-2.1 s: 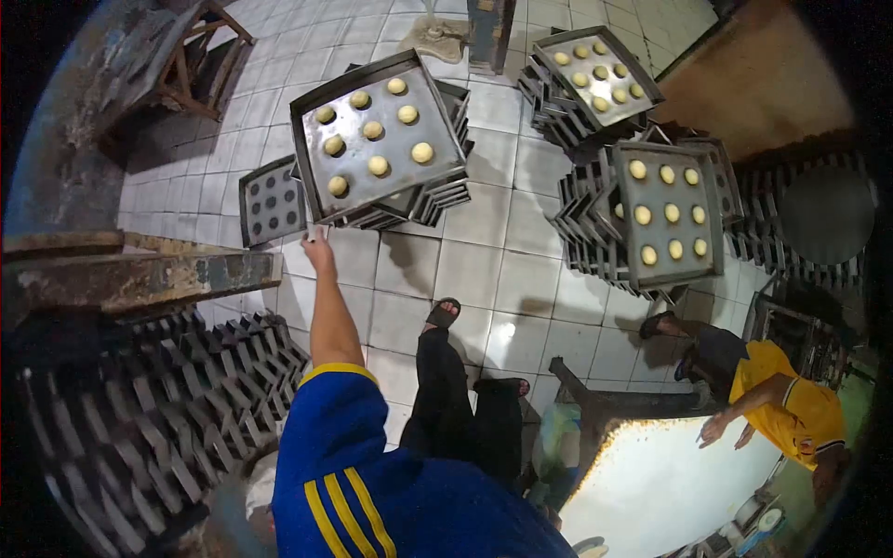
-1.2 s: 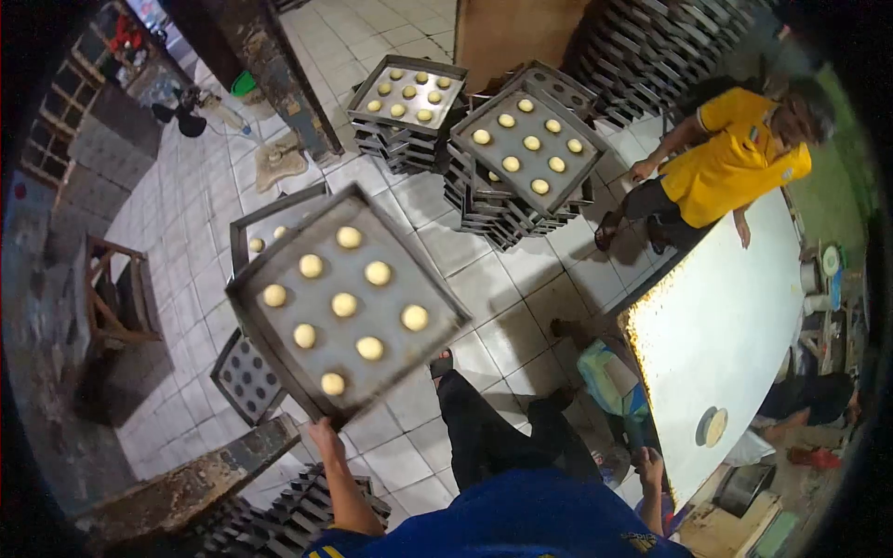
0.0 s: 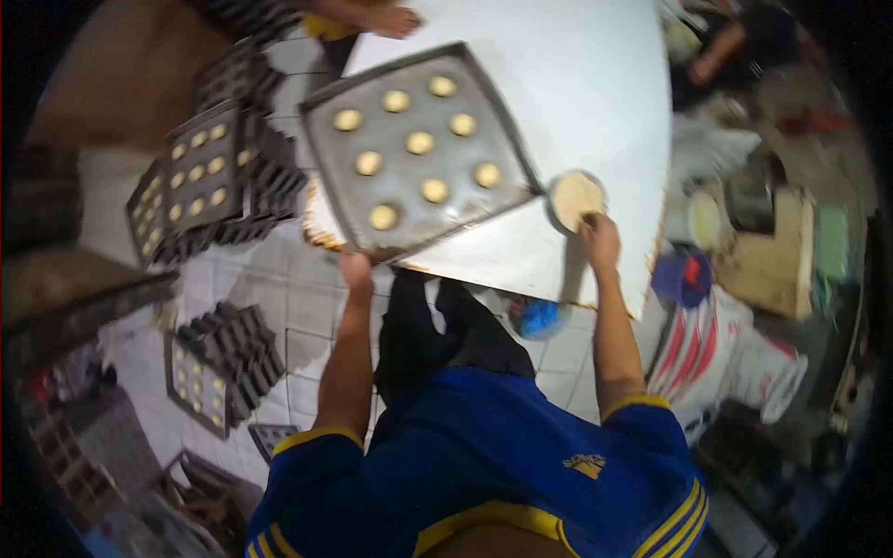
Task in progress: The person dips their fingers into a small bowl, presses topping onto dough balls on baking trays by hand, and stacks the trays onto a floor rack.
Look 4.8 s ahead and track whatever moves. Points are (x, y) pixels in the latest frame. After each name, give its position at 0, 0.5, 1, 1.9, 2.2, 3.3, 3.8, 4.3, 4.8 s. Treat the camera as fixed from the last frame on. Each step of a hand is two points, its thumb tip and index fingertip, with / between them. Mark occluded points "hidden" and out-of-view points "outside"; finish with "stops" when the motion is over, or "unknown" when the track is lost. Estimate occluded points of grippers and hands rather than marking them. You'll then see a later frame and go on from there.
square metal baking tray with nine dough balls: (417, 148) (428, 129) stops
left hand: (365, 250)/(361, 237) (371, 221)/(363, 217) (308, 198)/(299, 205) (311, 194)/(309, 206) stops
right hand: (583, 223)/(587, 217) (574, 207)/(576, 203) (565, 199)/(571, 197) (430, 157)/(432, 156) (372, 133)/(375, 129) (399, 129)/(403, 126) (438, 158)/(440, 153) (431, 171)/(443, 151) (402, 164)/(427, 139)

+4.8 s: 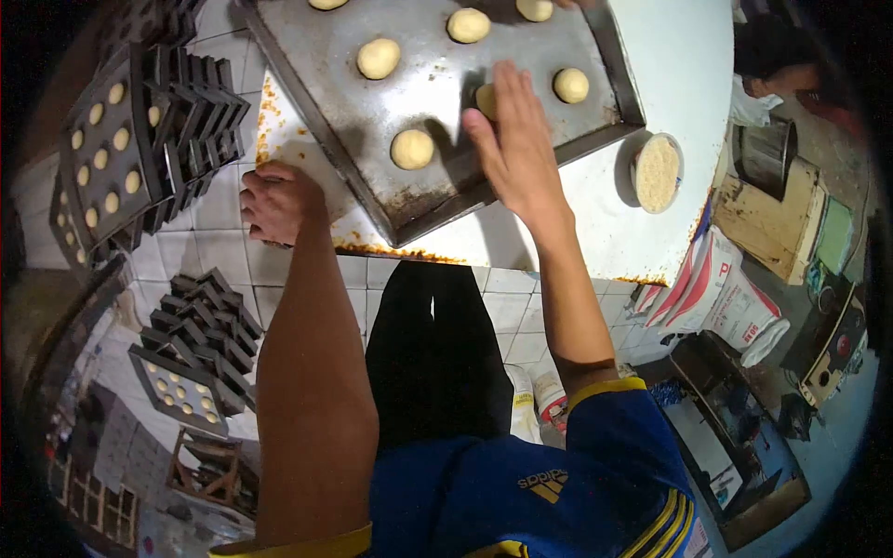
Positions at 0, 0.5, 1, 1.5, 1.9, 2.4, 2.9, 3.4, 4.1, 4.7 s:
right hand: (453, 119)/(491, 68) (454, 71)/(471, 26) (659, 164)/(665, 162) (660, 161)/(654, 155) (416, 163)/(410, 150) (474, 173)/(487, 130) (646, 163)/(652, 161) (621, 122)/(621, 117) (566, 111)/(580, 92) (662, 151)/(669, 152)

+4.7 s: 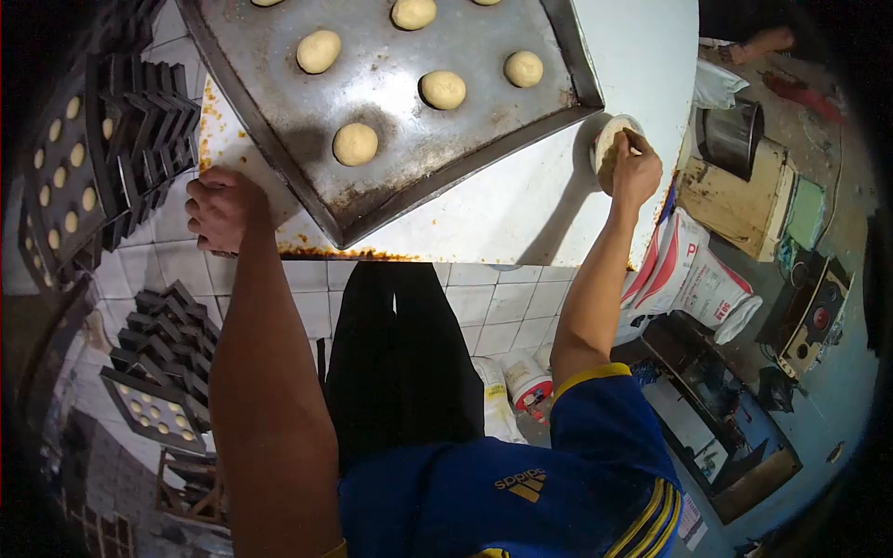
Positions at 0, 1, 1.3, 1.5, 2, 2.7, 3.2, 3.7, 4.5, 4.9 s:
square metal baking tray with nine dough balls: (154, 412) (154, 412) (154, 412) (154, 412) (154, 412) (154, 412) (154, 412) (154, 412) (158, 428) (194, 445)
left hand: (206, 176)/(202, 189) (208, 172)/(206, 190) (208, 172)/(206, 191) (206, 174)/(207, 191) (208, 173)/(208, 190) (206, 175)/(207, 192) (215, 176)/(204, 197) (178, 392)/(180, 385) (200, 428)/(203, 430) (272, 494)/(270, 487)
right hand: (623, 133)/(630, 134) outside (409, 32)/(402, 2) (389, 33)/outside (622, 133)/(629, 131) (622, 146)/(626, 148) (632, 182)/(639, 176) (547, 292)/(541, 279) (309, 414)/(306, 400) (426, 367)/(426, 355)

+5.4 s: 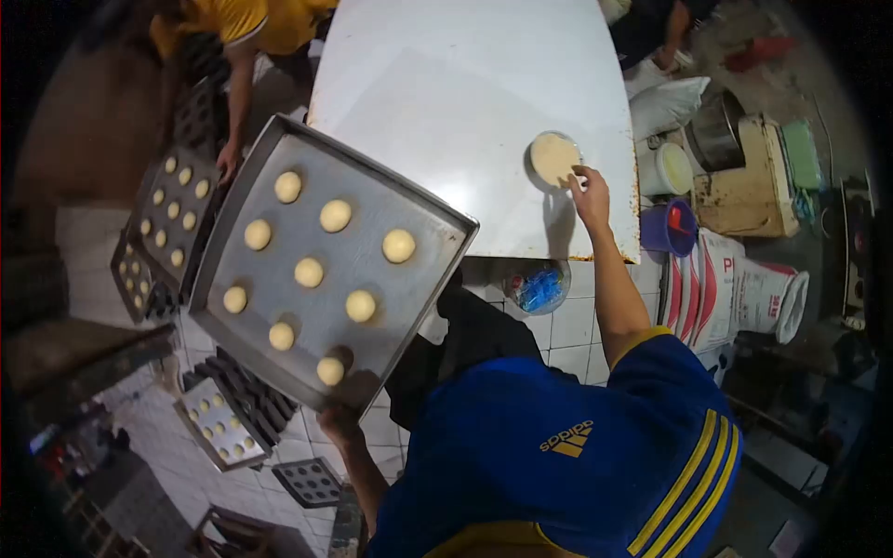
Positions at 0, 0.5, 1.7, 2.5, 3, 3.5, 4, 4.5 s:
square metal baking tray with nine dough balls: (313, 272) (381, 160) (404, 147) stops
left hand: (336, 406)/(337, 403) (374, 270)/(369, 265) (317, 259)/(328, 257) (319, 258)/(330, 262) (321, 251)/(333, 248) stops
right hand: (570, 177)/(574, 169) (558, 155)/(559, 153) (428, 97)/(431, 94) (533, 154)/(536, 153) (544, 158)/(551, 158) (445, 160)/(446, 156) (462, 165)/(466, 151) (541, 151)/(547, 148)

